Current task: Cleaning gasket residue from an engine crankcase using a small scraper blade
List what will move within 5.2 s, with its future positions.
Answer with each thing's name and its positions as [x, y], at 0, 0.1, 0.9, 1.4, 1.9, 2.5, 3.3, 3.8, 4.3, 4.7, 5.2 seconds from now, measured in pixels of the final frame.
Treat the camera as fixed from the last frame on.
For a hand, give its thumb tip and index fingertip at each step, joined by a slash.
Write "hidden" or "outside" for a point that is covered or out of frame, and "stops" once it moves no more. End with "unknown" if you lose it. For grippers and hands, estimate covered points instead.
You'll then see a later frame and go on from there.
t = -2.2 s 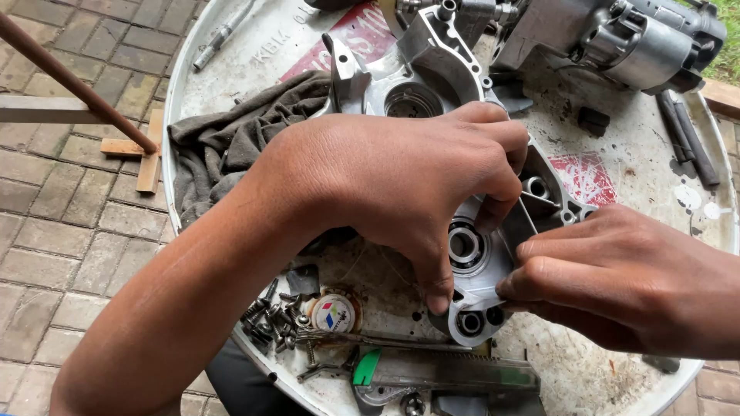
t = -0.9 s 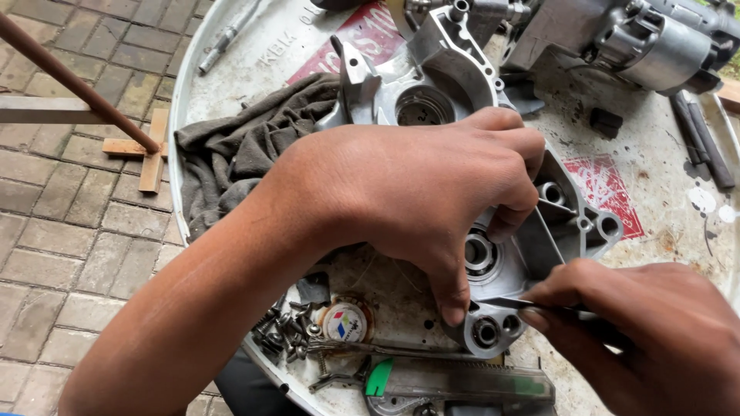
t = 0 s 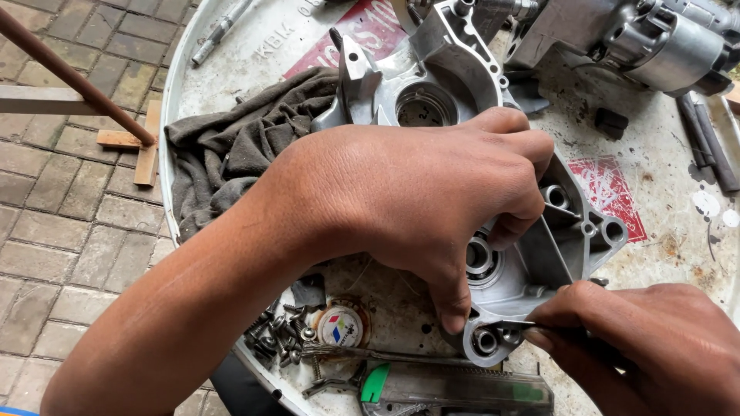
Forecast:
silver engine crankcase half: [467, 178] [467, 177] [466, 175] [463, 174] [464, 176] [465, 160] [473, 159] [472, 160] [471, 165] [472, 176] [486, 180]
small scraper blade: [532, 325] [532, 322] [516, 323] hidden hidden hidden [539, 306] [531, 311] [542, 314] [565, 320] [594, 313]
left hand: [437, 341]/[481, 247] [436, 341]/[482, 248] [440, 341]/[478, 242] [436, 340]/[475, 243] [431, 321]/[452, 264] [435, 291]/[454, 244] [447, 288]/[447, 248] [456, 291]/[444, 241] [452, 293]/[448, 242] [472, 317]/[471, 233] [476, 315]/[461, 255]
right hand: [531, 334]/[537, 333] [526, 328]/[537, 333] [535, 318]/[535, 313] unknown

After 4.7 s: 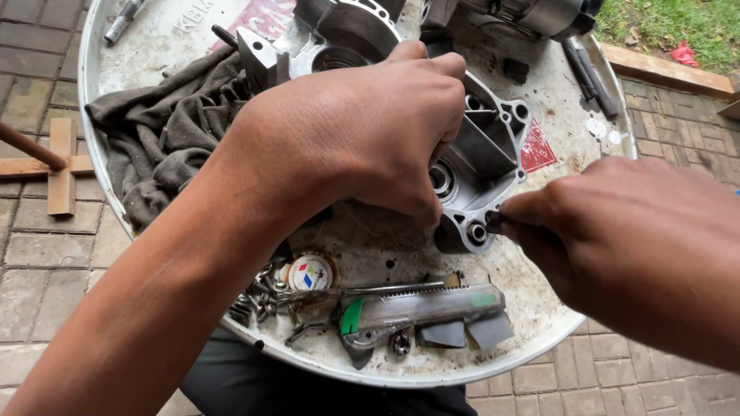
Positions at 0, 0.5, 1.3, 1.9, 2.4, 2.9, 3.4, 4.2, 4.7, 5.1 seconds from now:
silver engine crankcase half: [402, 112] [414, 110] [425, 111] [424, 113] [429, 115] [403, 121] [409, 129] [396, 121] [391, 127] [397, 137]
small scraper blade: [497, 221] [518, 211] [498, 223] [511, 231] [650, 17] [550, 17] [524, 57] [512, 94] [514, 93] [524, 77]
left hand: [423, 237]/[411, 165] [426, 232]/[405, 182] [438, 235]/[424, 184] [434, 235]/[418, 190] [507, 297]/[474, 180] [472, 253]/[439, 239] [476, 175]/[454, 175] [445, 132]/[439, 135] [445, 119]/[447, 112] [463, 107]/[448, 90]
right hand: [505, 227]/[561, 258] [524, 219]/[548, 241] [555, 230]/[568, 253] [516, 231]/[516, 268] [648, 41]/[638, 67] [556, 24]/[551, 23] [534, 63]/[525, 56] [524, 79]/[515, 82] [525, 91]/[520, 88] [531, 76]/[525, 72]

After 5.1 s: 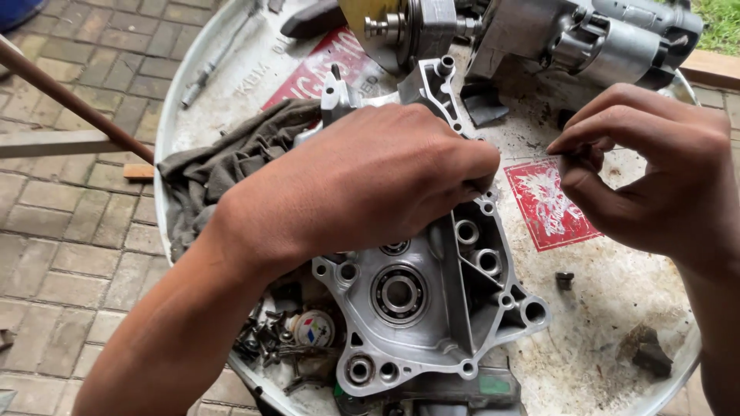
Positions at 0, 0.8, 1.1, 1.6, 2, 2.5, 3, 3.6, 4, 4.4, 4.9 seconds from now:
silver engine crankcase half: [393, 220] [392, 203] [395, 200] [405, 200] [409, 204] [418, 234] [409, 236] [410, 236] [425, 225] [417, 205] [421, 210]
small scraper blade: [553, 155] [530, 168] [524, 185] [530, 170] [530, 171] [535, 177] [540, 202] [541, 203] [540, 198] [538, 194] [512, 296]
left hand: [466, 193]/[446, 179] [476, 170]/[425, 158] [466, 151]/[417, 154] [462, 123]/[412, 134] [512, 171]/[468, 176] [542, 346]/[503, 291] [476, 368]/[480, 319] [419, 391]/[458, 340] [503, 387]/[442, 314] [436, 336]/[424, 270] [443, 351]/[413, 277]
right hand: [562, 154]/[553, 152] [548, 165]/[540, 163] [545, 182]/[535, 175] [546, 175]/[538, 167] [552, 171]/[543, 167] [557, 175]/[551, 177] [560, 202]/[558, 202] [560, 205]/[556, 208] [557, 198]/[555, 200] [553, 198]/[555, 201] [523, 316]/[535, 309]

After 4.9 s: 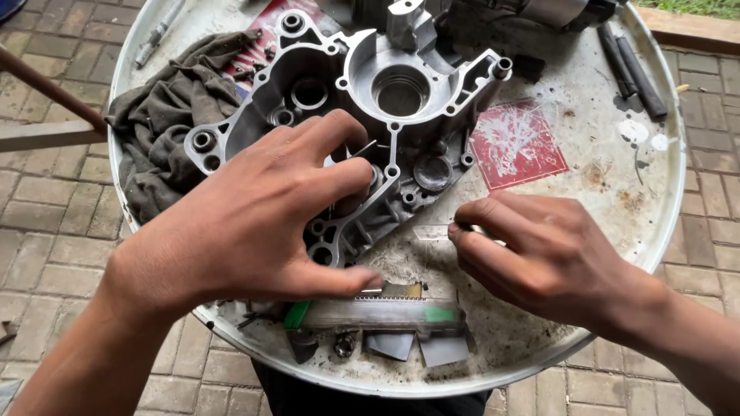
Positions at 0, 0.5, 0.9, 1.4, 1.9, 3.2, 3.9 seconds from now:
silver engine crankcase half: [345, 139] [343, 140] [342, 134] [342, 138] [337, 138] [328, 134] [330, 134]
small scraper blade: [445, 226] [429, 240] [423, 234] [430, 239] [399, 255] [497, 153] [425, 167]
left hand: [374, 277]/[340, 205] [381, 228]/[368, 183] [379, 219]/[364, 184] [384, 228]/[365, 185] [374, 215]/[365, 183] [355, 228]/[343, 193] [354, 228]/[350, 190]
right hand: [454, 244]/[467, 237] [444, 256]/[460, 256] [438, 252]/[455, 254] [437, 255]/[470, 263] [419, 276]/[429, 267] [501, 169]/[514, 149] [424, 188]/[430, 170]

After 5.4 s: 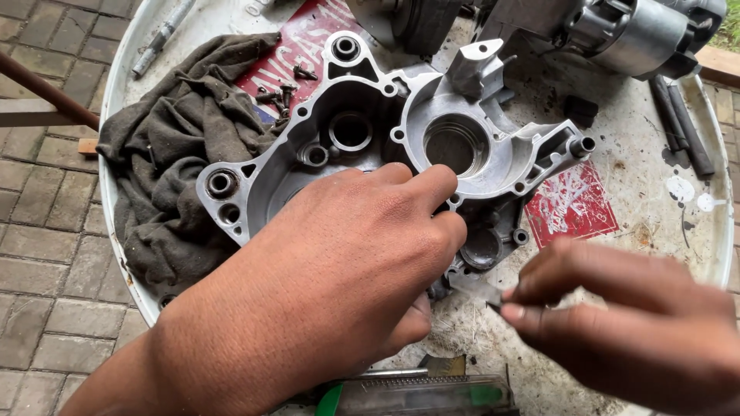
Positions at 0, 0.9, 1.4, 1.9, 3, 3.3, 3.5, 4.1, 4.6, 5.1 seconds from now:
silver engine crankcase half: [385, 187] [385, 193] [386, 189] [386, 190] [387, 194] [403, 232] [418, 252] stops
small scraper blade: [481, 290] hidden hidden hidden [486, 273] hidden hidden hidden hidden [470, 335]
left hand: [414, 302]/[419, 265] [416, 311]/[418, 257] [416, 310]/[413, 258] [411, 310]/[409, 262] [417, 313]/[417, 257] [412, 359]/[416, 319] [420, 381]/[419, 333] [418, 379]/[414, 335] stops
right hand: [500, 333]/[505, 326] [495, 284]/[488, 275] [517, 268]/[505, 268] [512, 280]/[537, 301] [519, 291]/[520, 284] [530, 302]/[528, 313] [528, 335]/[535, 348] [507, 354]/[529, 363] [523, 363]/[523, 369] [493, 359]/[511, 364]

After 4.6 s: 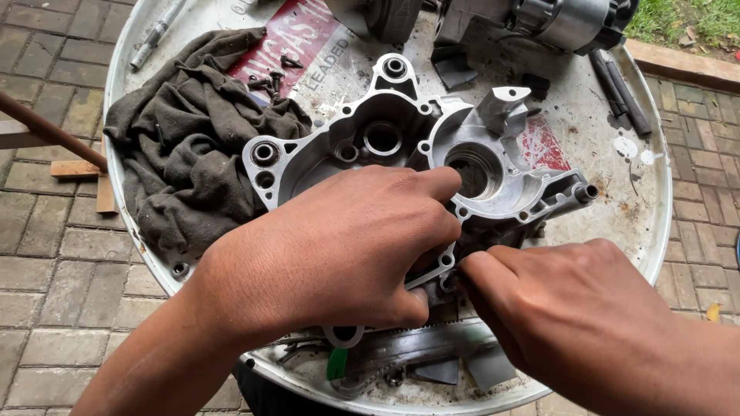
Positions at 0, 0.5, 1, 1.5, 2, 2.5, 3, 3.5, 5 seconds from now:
silver engine crankcase half: [402, 194] [401, 196] [402, 195] [403, 194] [402, 194] [401, 192] [402, 195] [402, 197] [416, 119]
small scraper blade: hidden [452, 276] [449, 277] [452, 275] hidden hidden hidden hidden [592, 91]
left hand: [413, 301]/[404, 267] [411, 301]/[401, 267] [409, 300]/[398, 268] [408, 299]/[402, 267] [408, 295]/[396, 266] [404, 298]/[394, 267] [409, 302]/[397, 267] [406, 303]/[400, 267] [369, 204]/[346, 175]
right hand: [501, 297]/[501, 300] [474, 293]/[490, 296] [483, 297]/[488, 300] [481, 288]/[499, 291] [505, 286]/[507, 303] [496, 280]/[494, 284] [492, 276]/[503, 284] [487, 272]/[496, 283] [580, 105]/[624, 120]

